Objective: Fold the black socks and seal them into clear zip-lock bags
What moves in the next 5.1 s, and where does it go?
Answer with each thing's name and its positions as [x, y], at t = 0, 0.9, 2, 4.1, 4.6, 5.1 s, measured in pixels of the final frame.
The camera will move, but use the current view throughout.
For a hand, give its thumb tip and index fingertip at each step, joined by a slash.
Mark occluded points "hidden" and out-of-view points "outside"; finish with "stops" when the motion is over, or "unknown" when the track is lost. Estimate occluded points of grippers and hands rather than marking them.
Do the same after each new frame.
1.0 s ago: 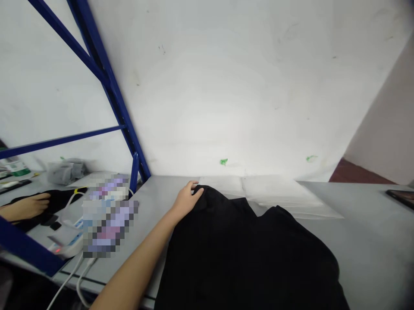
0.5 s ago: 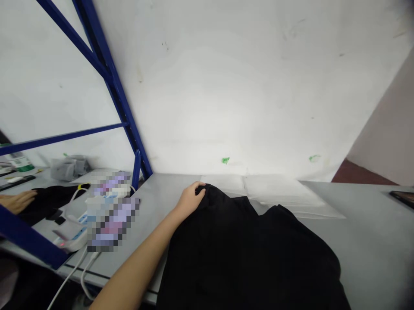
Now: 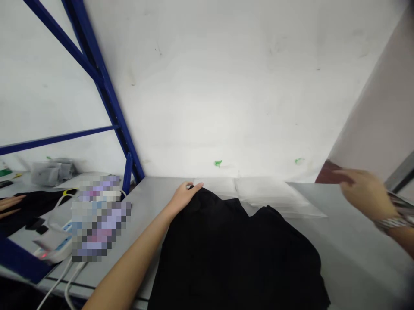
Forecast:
black fabric garment: [230, 234] [192, 208] [234, 238] [246, 172] [235, 234] [238, 250]
left hand: [201, 185]/[198, 185] [109, 143]/[110, 134] [178, 217]/[182, 212] [180, 158]/[182, 158] [172, 230]/[174, 210] [161, 256]/[165, 254]

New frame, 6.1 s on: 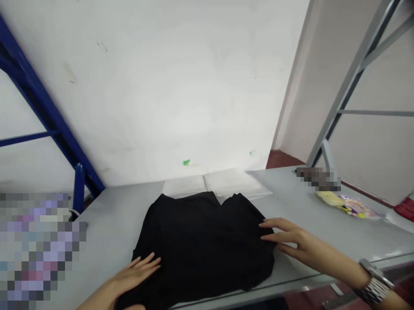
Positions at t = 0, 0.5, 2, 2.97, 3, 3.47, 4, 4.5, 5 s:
black fabric garment: [202, 241] [197, 232] [206, 238] [189, 219] [180, 220] [170, 232] [175, 204] [193, 207] [196, 198]
right hand: [275, 249]/[259, 240] [266, 212]/[270, 223] [265, 218]/[262, 221] [186, 189]/[191, 192] [176, 196]/[181, 198] [183, 206]/[196, 218] [185, 200]/[190, 193] [207, 185]/[197, 191] unknown

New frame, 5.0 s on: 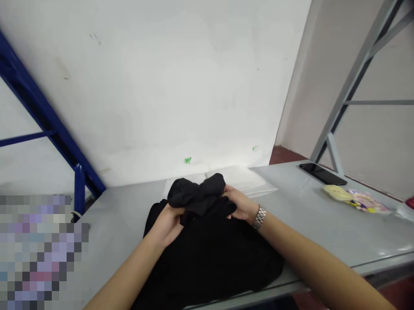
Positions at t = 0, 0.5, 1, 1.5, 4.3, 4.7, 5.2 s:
black fabric garment: [199, 196] [196, 187] [229, 180] [210, 197] hidden [187, 187] [187, 187]
black fabric garment: [210, 250] [210, 250] [210, 250] [210, 250] [210, 250] [210, 250] [210, 240]
clear zip-lock bag: hidden hidden [189, 184] [196, 173] [181, 178] [183, 184] [184, 181]
left hand: [188, 202]/[189, 201] [201, 191]/[194, 183] [180, 195]/[181, 194] [190, 191]/[192, 196] [172, 202]/[177, 197] [163, 194]/[169, 194] outside/[161, 270]

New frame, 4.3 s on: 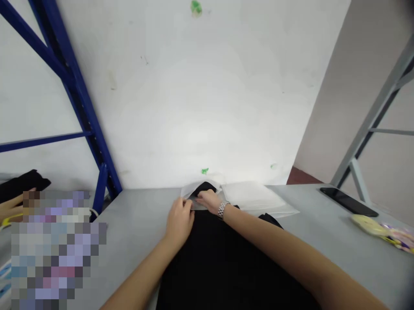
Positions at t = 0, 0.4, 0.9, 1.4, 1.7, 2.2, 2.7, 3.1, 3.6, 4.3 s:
black fabric garment: [220, 254] [220, 254] [232, 259] [238, 278] [228, 252] [228, 239] [239, 264] [234, 263] [195, 253] [218, 216]
left hand: [191, 211]/[195, 206] [180, 201]/[186, 202] outside/[181, 284] [163, 270]/[165, 266] [179, 242]/[175, 245] [188, 219]/[189, 219] [170, 289]/[178, 264] outside/[235, 278] [172, 279]/[154, 242] [234, 246]/[219, 215]

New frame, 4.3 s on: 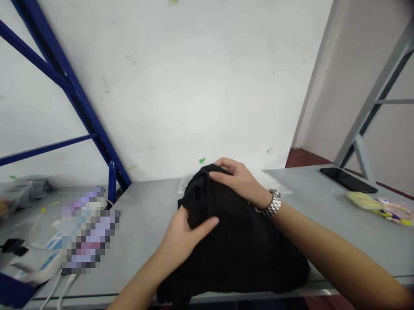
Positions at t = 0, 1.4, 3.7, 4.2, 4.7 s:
black fabric garment: [206, 198] [254, 168] [241, 178] hidden hidden
clear zip-lock bag: [267, 180] [245, 186] [242, 176] [238, 183] [204, 173]
left hand: [214, 220]/[205, 197] [235, 174]/[232, 169] [259, 188]/[268, 183] [253, 197]/[256, 192] [192, 178]/[197, 177]
right hand: [210, 175]/[210, 174] [258, 166]/[258, 165] [247, 169]/[240, 176] unknown

